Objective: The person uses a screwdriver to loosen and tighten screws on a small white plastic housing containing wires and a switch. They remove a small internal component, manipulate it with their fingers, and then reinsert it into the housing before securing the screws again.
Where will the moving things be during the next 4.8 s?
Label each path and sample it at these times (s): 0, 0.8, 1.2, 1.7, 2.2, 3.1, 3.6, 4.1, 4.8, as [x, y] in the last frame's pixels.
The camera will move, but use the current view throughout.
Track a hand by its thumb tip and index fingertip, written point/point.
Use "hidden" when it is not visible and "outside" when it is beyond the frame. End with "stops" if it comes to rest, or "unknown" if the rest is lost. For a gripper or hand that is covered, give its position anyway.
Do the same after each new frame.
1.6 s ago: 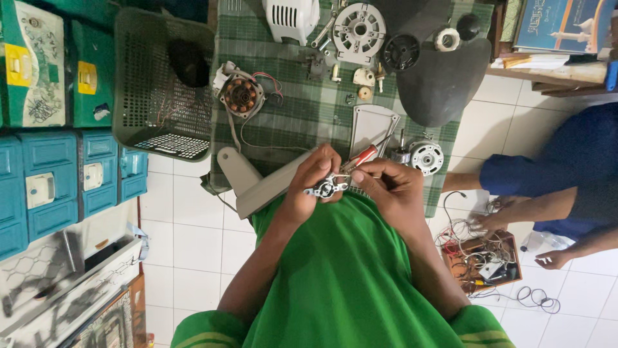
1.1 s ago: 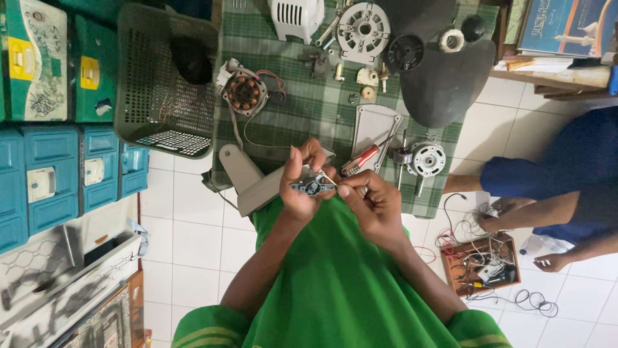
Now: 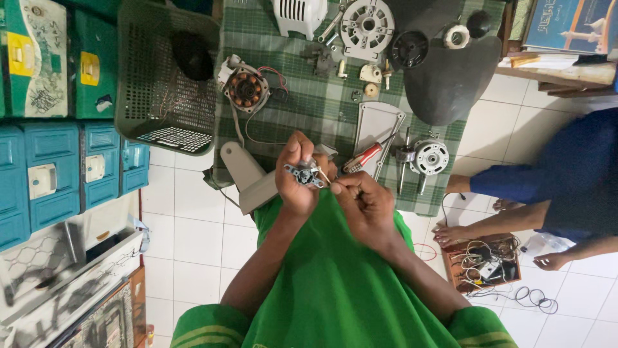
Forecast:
small round metal switch with white wire: [305, 175] [310, 167] [319, 170] [326, 192] [319, 184] [318, 180] [330, 163] [343, 167] [345, 165]
left hand: [288, 145]/[303, 157] [291, 148]/[312, 151] [294, 152]/[331, 160] [320, 162]/[332, 181] [315, 155]/[331, 178] [302, 155]/[327, 157] [311, 164]/[306, 133] [347, 181]/[336, 156] [352, 173]/[339, 158]
right hand: [338, 187]/[341, 188] [337, 190]/[337, 188] [336, 187]/[338, 179] [349, 191]/[349, 189] [356, 182]/[355, 187] [350, 191]/[349, 194] [352, 175]/[347, 180] [364, 178]/[360, 179] [366, 178]/[365, 182]

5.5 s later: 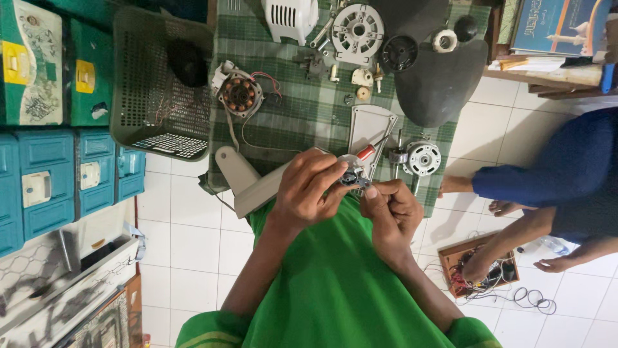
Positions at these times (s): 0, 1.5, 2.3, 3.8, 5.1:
small round metal switch with white wire: [351, 173] [345, 176] [346, 177] [323, 178] [348, 170]
left hand: [354, 182]/[344, 162] [344, 186]/[343, 162] [343, 185]/[344, 164] [315, 151]/[333, 175] [330, 162]/[355, 155]
right hand: [374, 190]/[371, 197] [361, 201]/[361, 191] [357, 203]/[363, 190] [346, 204]/[350, 206] [351, 189]/[347, 189]

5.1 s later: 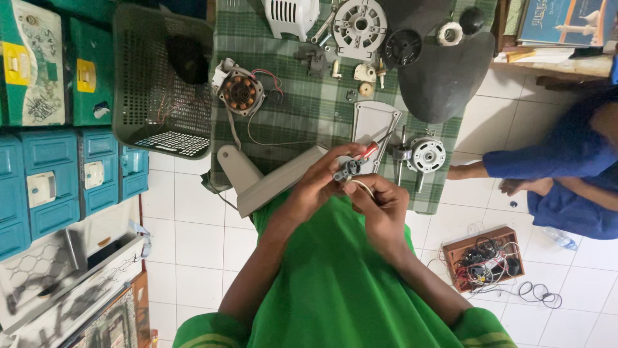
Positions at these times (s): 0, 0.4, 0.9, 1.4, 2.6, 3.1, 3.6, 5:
small round metal switch with white wire: [348, 168] [340, 163] [324, 168] [322, 173] [324, 190] [331, 208] [335, 203] [338, 206]
left hand: [329, 161]/[355, 153] [315, 154]/[350, 147] [308, 146]/[330, 160] [312, 148]/[327, 164] [322, 163]/[334, 182] [338, 186]/[339, 207] [336, 184]/[345, 204] [327, 179]/[349, 186]
right hand: [351, 187]/[347, 188] [351, 182]/[344, 180] [335, 191]/[334, 191] [332, 200]/[341, 212] [347, 209]/[353, 216] [362, 219]/[370, 222] [373, 208]/[377, 212] [354, 223]/[358, 214]

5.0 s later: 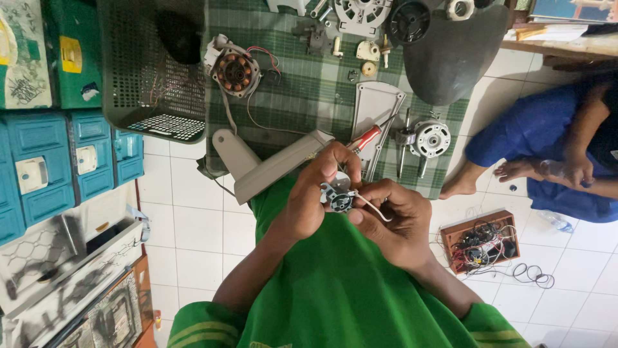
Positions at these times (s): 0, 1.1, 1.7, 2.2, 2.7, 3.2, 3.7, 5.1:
small round metal switch with white wire: [338, 196] [334, 184] [332, 181] [333, 180] [351, 162] [369, 134] [326, 105] [330, 104]
white plastic housing: [277, 167] [277, 167] [277, 167] [277, 167] [277, 167] [284, 167] [284, 162] [291, 146]
red-handled screwdriver: [367, 138] [367, 138] [367, 138] [367, 138] [367, 138] [367, 138] [367, 138] [372, 171]
left hand: [327, 168]/[349, 175] [320, 156]/[337, 169] [318, 154]/[342, 171] [318, 155]/[343, 171] [304, 144]/[322, 140] [307, 173]/[285, 140] [301, 166]/[291, 137] [292, 151]/[299, 109]
right hand: [355, 214]/[359, 204] [353, 192]/[345, 192] [351, 195]/[346, 195] [349, 196]/[345, 196] [367, 176]/[362, 177] [376, 138]/[377, 147] [337, 109]/[340, 106] [378, 184]/[380, 156]

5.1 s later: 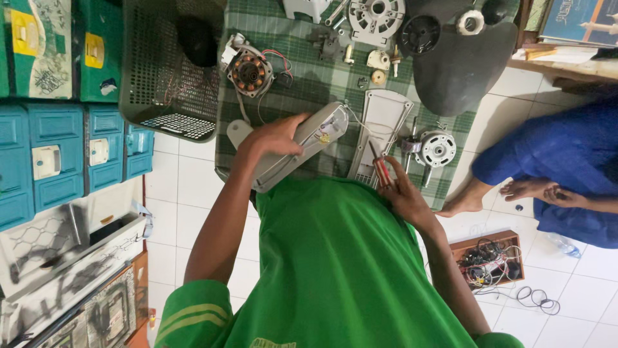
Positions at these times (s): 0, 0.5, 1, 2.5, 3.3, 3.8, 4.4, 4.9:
white plastic housing: [299, 148] [298, 157] [299, 159] [293, 145] [267, 129] [274, 118] [265, 133] [258, 142]
red-handled screwdriver: [380, 169] [357, 197] [346, 208] [275, 152] [252, 127] [267, 121] [253, 141] [234, 146]
left hand: [300, 154]/[309, 114] [297, 178]/[285, 137] [279, 173]/[279, 144] [291, 150]/[296, 121] [279, 140]/[294, 134] [284, 146]/[297, 137] [285, 139]/[295, 136] [290, 135]/[300, 137]
right hand: [382, 191]/[385, 164] [370, 206]/[363, 181] [359, 204]/[355, 177] [337, 166]/[325, 174] [329, 163]/[324, 171] [326, 176]/[329, 167] [342, 167]/[326, 173] [329, 171]/[332, 170]

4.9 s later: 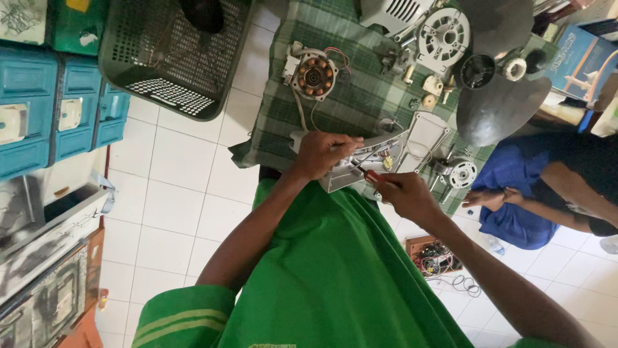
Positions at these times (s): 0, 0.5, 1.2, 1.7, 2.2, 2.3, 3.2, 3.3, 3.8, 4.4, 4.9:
red-handled screwdriver: [375, 178] [381, 176] [376, 182] [376, 176] [379, 179] [377, 180] [381, 182] [382, 182] [386, 183] [389, 177] [385, 176]
left hand: [352, 146]/[355, 147] [349, 146]/[354, 145] [340, 145]/[350, 142] [337, 145]/[346, 141] [342, 146]/[350, 142] [341, 146]/[350, 142] [338, 142]/[346, 140] stops
right hand: [379, 183]/[377, 181] [391, 179]/[382, 173] [378, 191]/[376, 176] [386, 183]/[384, 180] [383, 193]/[376, 174] [384, 197]/[377, 174] [385, 196]/[384, 173] [382, 196]/[388, 169] [384, 195]/[390, 170] [395, 190]/[398, 170] [391, 178]/[403, 164]

